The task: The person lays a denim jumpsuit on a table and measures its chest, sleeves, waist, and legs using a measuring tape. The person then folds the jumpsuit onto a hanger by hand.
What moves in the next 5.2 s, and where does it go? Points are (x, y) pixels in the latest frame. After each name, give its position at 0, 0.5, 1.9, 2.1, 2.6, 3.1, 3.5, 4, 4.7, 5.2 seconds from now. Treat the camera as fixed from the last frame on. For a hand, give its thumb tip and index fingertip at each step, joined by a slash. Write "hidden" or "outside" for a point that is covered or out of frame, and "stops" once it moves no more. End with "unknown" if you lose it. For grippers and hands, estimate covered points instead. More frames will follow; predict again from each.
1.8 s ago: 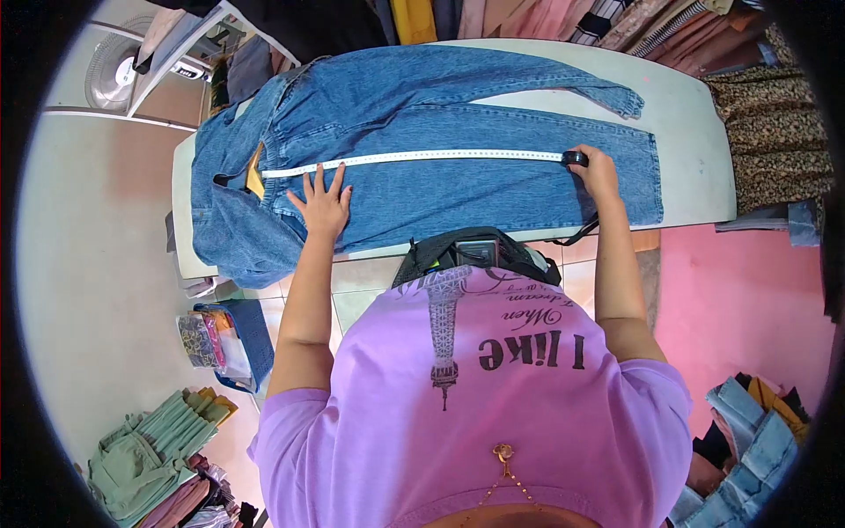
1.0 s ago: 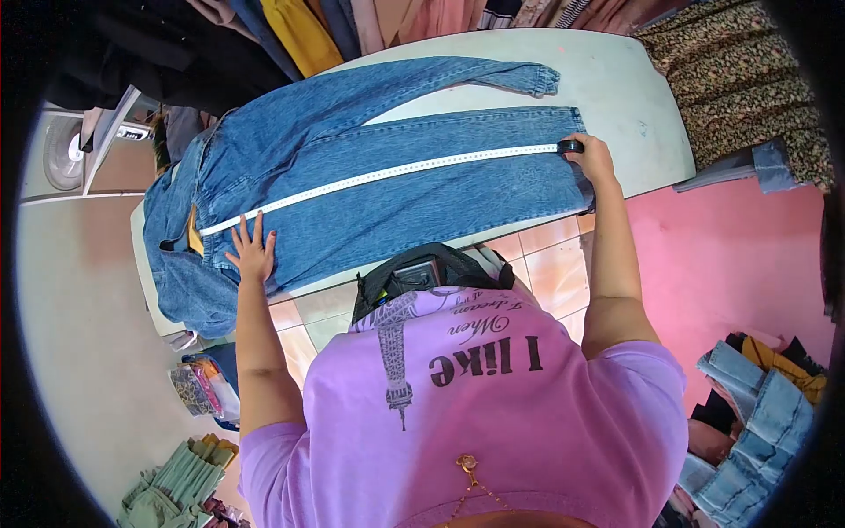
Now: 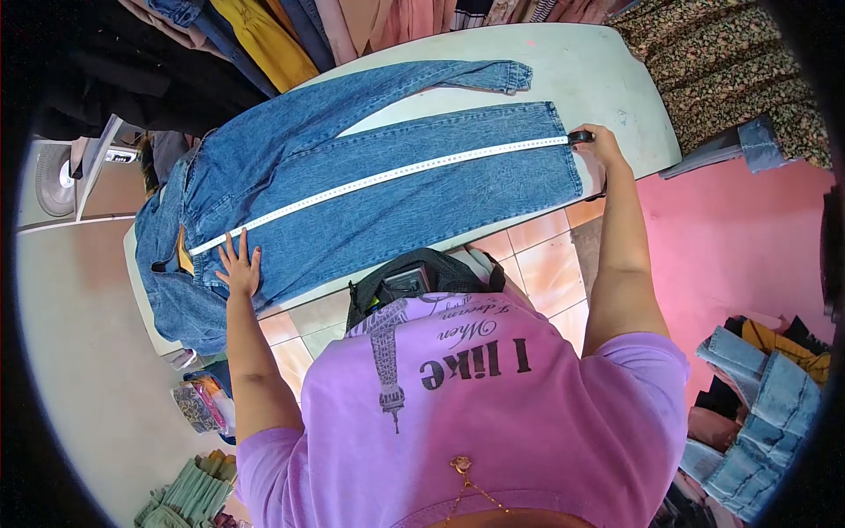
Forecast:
black retractable tape measure: (580, 137) (581, 136) (562, 147) (585, 160) (557, 259) (399, 224) (397, 220) (357, 218) (360, 224) (367, 243)
right hand: (580, 151)/(572, 136) (578, 151)/(570, 133) (558, 159)/(556, 139) (581, 169)/(586, 155) (548, 258)/(556, 249) (385, 229)/(396, 221) (381, 225)/(396, 218) (347, 228)/(365, 223) (351, 234)/(369, 229) (358, 252)/(376, 247)

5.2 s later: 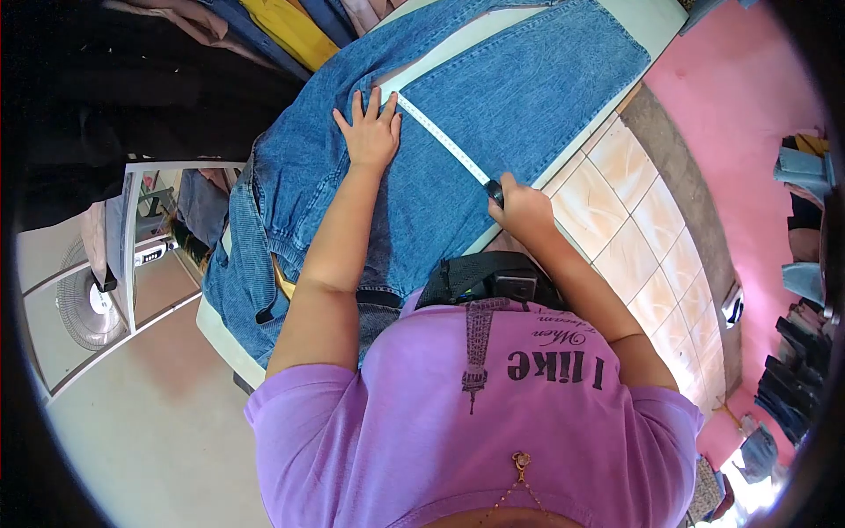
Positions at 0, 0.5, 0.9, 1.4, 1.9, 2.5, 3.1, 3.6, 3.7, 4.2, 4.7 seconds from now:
black retractable tape measure: (495, 191) (508, 205) (506, 205) (505, 201) (506, 204) (709, 49) outside (672, 18) stops
blue denim jumpsuit: (396, 178) (396, 178) (396, 178) (396, 178) (396, 178) (396, 178) (396, 178) (396, 178) (419, 251) (346, 291) (376, 252)
right hand: (493, 203)/(507, 190) (503, 211)/(518, 201) (502, 212)/(516, 201) (501, 209)/(514, 198) (500, 213)/(516, 201) (704, 48)/(706, 42) unknown

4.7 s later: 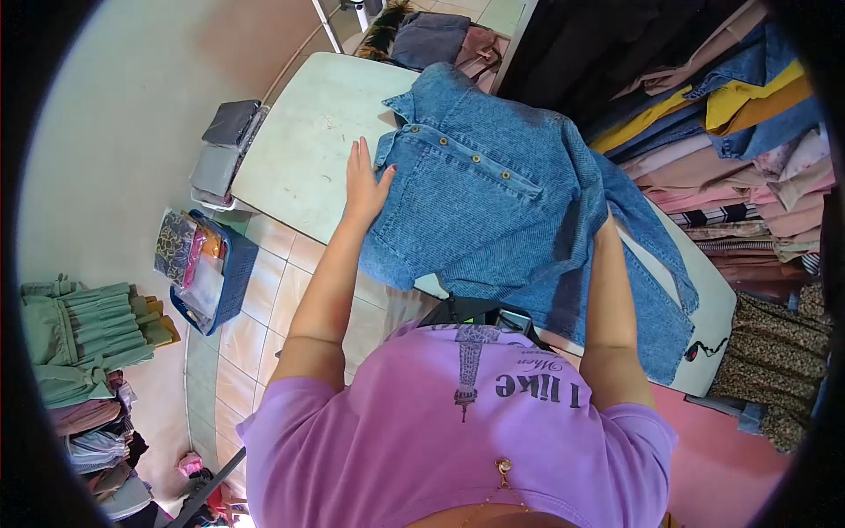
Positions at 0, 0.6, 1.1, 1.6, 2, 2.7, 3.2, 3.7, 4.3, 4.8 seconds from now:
blue denim jumpsuit: (488, 198) (504, 191) (486, 197) (482, 193) (474, 193) (487, 197) (487, 206) (503, 208) (522, 201) (530, 219)
wooden hanger: hidden hidden (451, 139) (429, 143) (391, 144) (446, 146) (463, 148) (527, 144) (556, 106) (584, 130)
left hand: (392, 166)/(361, 135) (434, 136)/(435, 145) (461, 146)/(459, 149) (441, 153)/(443, 158) (404, 156)/(408, 154) (469, 156)/(466, 161) (482, 164)/(483, 164) (557, 193)/(558, 166) (577, 165)/(583, 122) (598, 151)/(600, 138)
right hand: (575, 158)/(560, 156) (576, 108)/(564, 104) (557, 73)/(548, 69) (584, 72)/(578, 69) (644, 138)/(636, 132) (635, 197)/(639, 190) (637, 285)/(627, 288) (624, 224)/(615, 218) (651, 256)/(642, 245) (619, 330)/(623, 324)

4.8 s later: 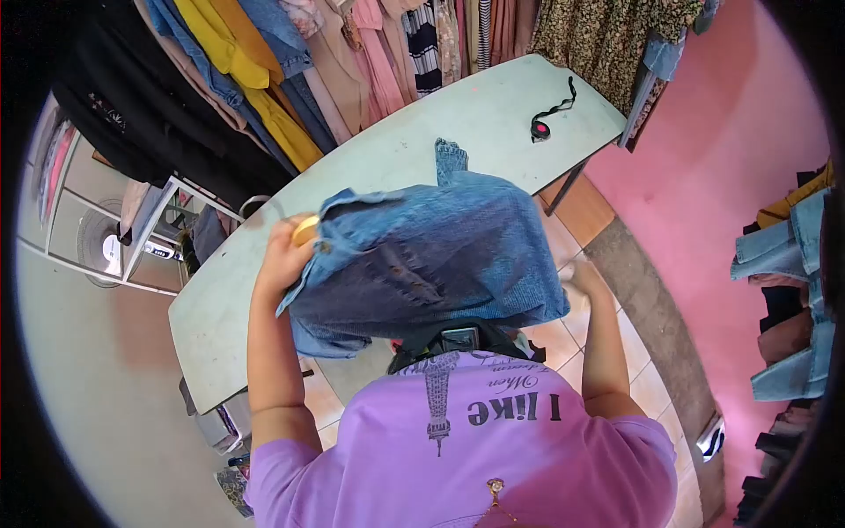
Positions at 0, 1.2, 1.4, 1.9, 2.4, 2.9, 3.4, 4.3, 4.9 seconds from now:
blue denim jumpsuit: (429, 261) (471, 198) (493, 199) (527, 212) (540, 218) (517, 234) (508, 249) (476, 236) (467, 233)
wooden hanger: (304, 231) (602, 162) (630, 201) (700, 249) (665, 214) (560, 216) (551, 235) (492, 194) (542, 202)
left hand: (315, 242)/(313, 223) (395, 249)/(400, 255) (409, 184)/(418, 191) (300, 184)/(319, 177) (352, 196)/(348, 180) (524, 182)/(506, 182) (515, 232)/(531, 200) (462, 205)/(457, 178) (412, 169)/(420, 156)
right hand: (560, 265)/(560, 254) (589, 170)/(581, 178) (619, 202)/(612, 211) (700, 248)/(687, 242) (660, 223)/(653, 228) (558, 235)/(565, 231) (531, 245)/(538, 233) (580, 213)/(587, 209) (595, 156)/(576, 174)

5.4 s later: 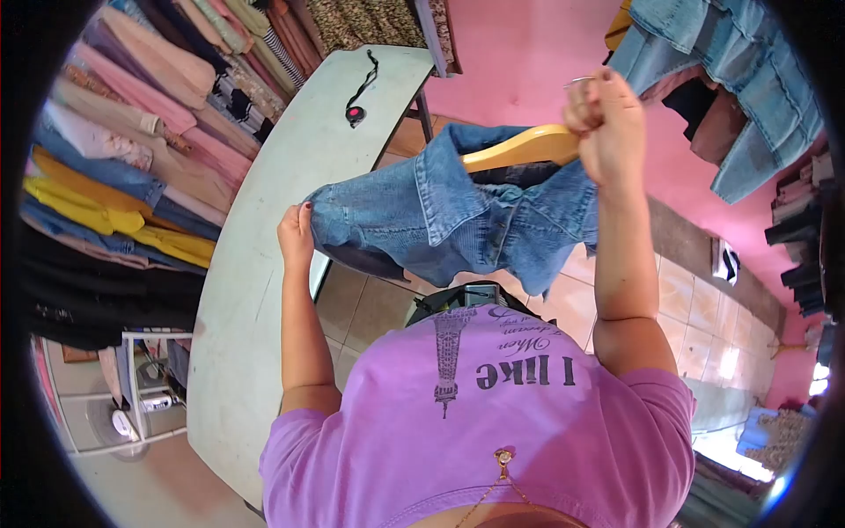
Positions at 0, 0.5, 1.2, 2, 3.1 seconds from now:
blue denim jumpsuit: (456, 218) (517, 176) (588, 192) (723, 212) (788, 279)
wooden hanger: (535, 147) (523, 131) (586, 127) (726, 191) (792, 263)
left hand: (309, 205)/(310, 212) (510, 156)/(499, 129) (578, 136)/(564, 111) (728, 190)/(730, 176) (770, 207)/(772, 201)
right hand: (605, 73)/(588, 82) (558, 85)/(542, 98) (656, 234)/(662, 232) (727, 247)/(737, 240) (798, 304)/(803, 302)

